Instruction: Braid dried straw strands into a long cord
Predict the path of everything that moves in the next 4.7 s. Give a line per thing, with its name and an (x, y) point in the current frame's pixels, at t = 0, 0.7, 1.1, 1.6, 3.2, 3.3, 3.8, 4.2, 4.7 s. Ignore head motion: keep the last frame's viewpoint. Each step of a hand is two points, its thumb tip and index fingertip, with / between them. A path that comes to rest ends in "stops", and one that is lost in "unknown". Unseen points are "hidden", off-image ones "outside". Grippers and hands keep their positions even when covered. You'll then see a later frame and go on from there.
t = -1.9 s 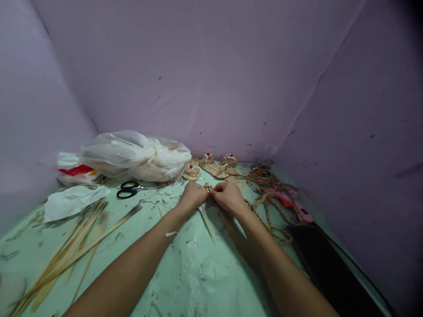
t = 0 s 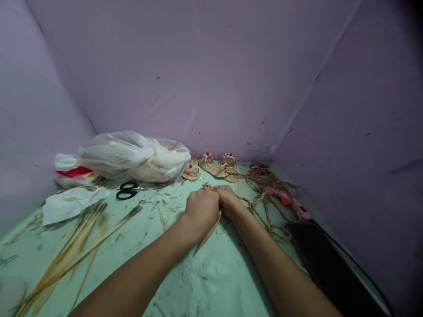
left hand: (216, 207)/(216, 203) (207, 197)/(205, 199) (206, 197)/(203, 196) (203, 198)/(200, 195) (203, 184)/(204, 189) (207, 192)/(209, 196) (208, 200)/(205, 203) (206, 200)/(202, 201) (205, 200)/(201, 202)

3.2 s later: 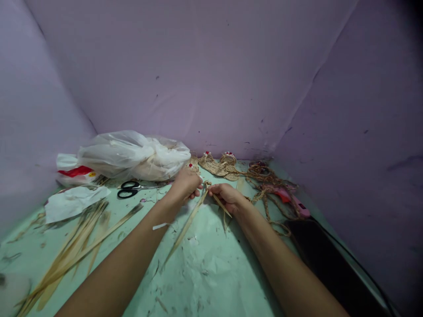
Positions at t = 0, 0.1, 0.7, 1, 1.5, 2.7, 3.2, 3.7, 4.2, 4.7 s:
braided straw cord with loose ends: (208, 190) (208, 191) (207, 194) (206, 192) (206, 193) (213, 193) (207, 195) (206, 193) (203, 197) (201, 196)
left hand: (203, 182)/(204, 187) (207, 191)/(209, 194) (209, 198)/(206, 201) (206, 198)/(202, 199) (205, 198)/(202, 200) (211, 202)/(209, 203) unknown
right hand: (210, 192)/(211, 193) (209, 194)/(210, 195) (211, 198)/(211, 199) (205, 204)/(207, 204) (210, 193)/(209, 194) (209, 198)/(211, 196) (208, 200)/(207, 199) (206, 204)/(208, 204) (223, 183)/(223, 186) (204, 196)/(205, 198)

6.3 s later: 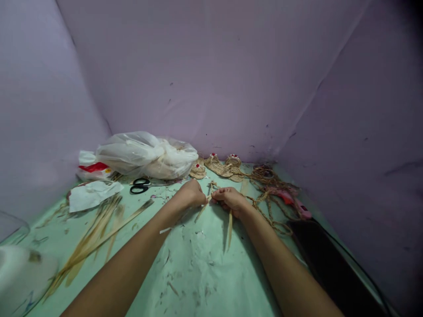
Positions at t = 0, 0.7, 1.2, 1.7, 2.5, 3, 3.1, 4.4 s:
long dried straw strand: (104, 240) (104, 240) (104, 240) (104, 240) (104, 240) (104, 240) (104, 240) (156, 222)
left hand: (204, 203)/(202, 203) (211, 195)/(211, 200) (212, 200)/(212, 202) unknown

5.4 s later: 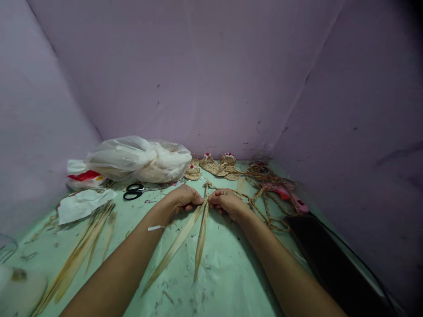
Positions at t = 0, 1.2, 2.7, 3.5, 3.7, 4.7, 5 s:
long dried straw strand: (177, 244) (224, 257) hidden (231, 255) (228, 256) (245, 243) (243, 249)
left hand: (206, 201)/(199, 203) (218, 197)/(209, 204) (207, 203)/(202, 204) (207, 206)/(207, 206) (208, 207)/(208, 207) (210, 205)/(210, 206) (207, 207)/(209, 208)
right hand: (210, 202)/(209, 203) (209, 201)/(208, 200) (206, 206)/(208, 208) (210, 207)/(212, 208) (213, 211)/(215, 210) (211, 203)/(212, 206) (211, 204)/(212, 208)

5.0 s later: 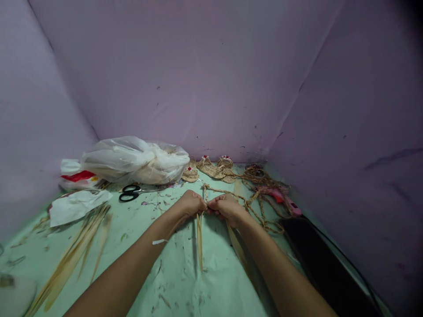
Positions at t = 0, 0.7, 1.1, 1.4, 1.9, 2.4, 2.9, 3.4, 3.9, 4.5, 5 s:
long dried straw strand: (239, 251) (235, 260) (237, 257) (236, 256) (235, 244) (211, 252) (182, 262) (189, 267) (190, 263) (185, 263) (185, 266)
left hand: (204, 210)/(206, 210) (203, 202)/(203, 202) (203, 204)/(205, 203) (207, 204)/(210, 207) (206, 212)/(204, 211) unknown
right hand: (208, 206)/(209, 210) (210, 208)/(211, 210) (210, 208)/(212, 209) (209, 206)/(211, 208) (212, 209)/(211, 211) (201, 220)/(202, 218) (203, 210)/(202, 212) (205, 212)/(205, 215) (208, 211)/(209, 212) (209, 212)/(209, 215) (207, 223)/(205, 222)

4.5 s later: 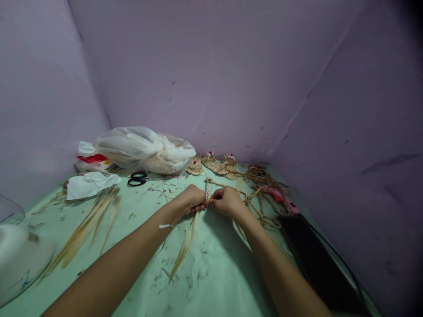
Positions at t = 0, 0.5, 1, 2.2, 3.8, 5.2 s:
long dried straw strand: (186, 245) (186, 246) (183, 241) (228, 247) (231, 244) hidden
left hand: (209, 205)/(205, 206) (205, 203)/(203, 204) (208, 204)/(201, 206) (204, 199)/(205, 202) (204, 206)/(201, 207) (214, 220)/(211, 217)

